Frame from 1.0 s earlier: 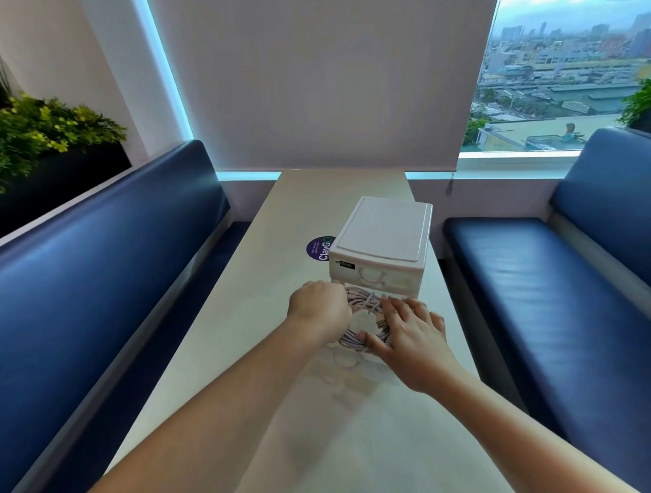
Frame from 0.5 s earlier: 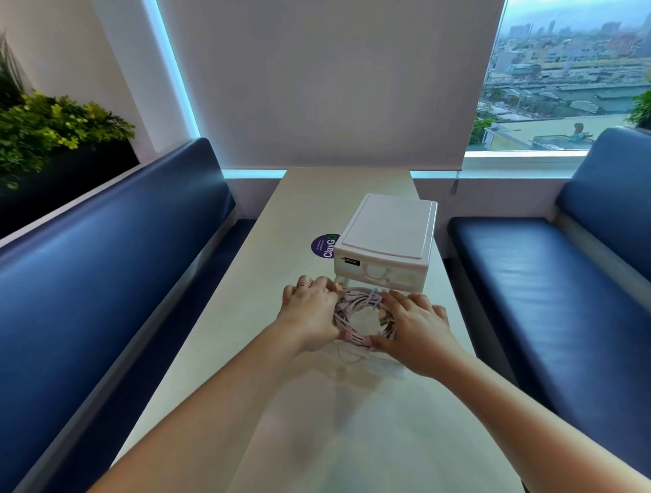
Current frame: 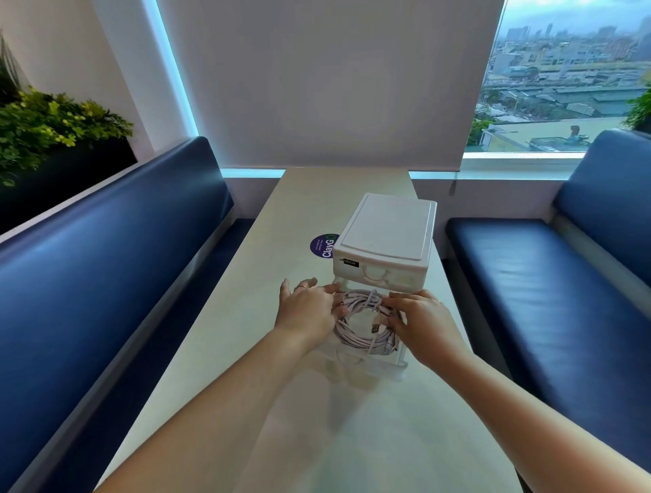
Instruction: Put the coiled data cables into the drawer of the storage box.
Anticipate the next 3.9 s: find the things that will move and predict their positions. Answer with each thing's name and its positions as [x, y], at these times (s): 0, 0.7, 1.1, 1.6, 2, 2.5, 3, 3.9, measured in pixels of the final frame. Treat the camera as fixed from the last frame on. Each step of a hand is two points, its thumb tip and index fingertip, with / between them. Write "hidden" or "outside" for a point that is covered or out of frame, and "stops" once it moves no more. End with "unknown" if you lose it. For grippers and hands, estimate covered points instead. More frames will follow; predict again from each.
coiled white data cables: [365, 321] [370, 321] [373, 321] [369, 320] [370, 315] [380, 303] [379, 292] hidden
clear plastic drawer: [368, 329] [368, 329] [368, 329] [371, 329] [372, 323] [379, 310] [380, 300] [379, 292]
left hand: [347, 301]/[348, 294] [358, 308]/[361, 300] [365, 322]/[368, 310] [356, 367]/[363, 303] [358, 347]/[364, 299] [362, 332]/[365, 292] [368, 302]/[360, 241] [361, 293]/[359, 250]
right hand: [380, 316]/[380, 300] [383, 318]/[383, 291] [386, 327]/[380, 310] [380, 364]/[383, 319] [381, 359]/[382, 313] [391, 336]/[405, 265] [393, 322]/[409, 252] [400, 306]/[408, 256]

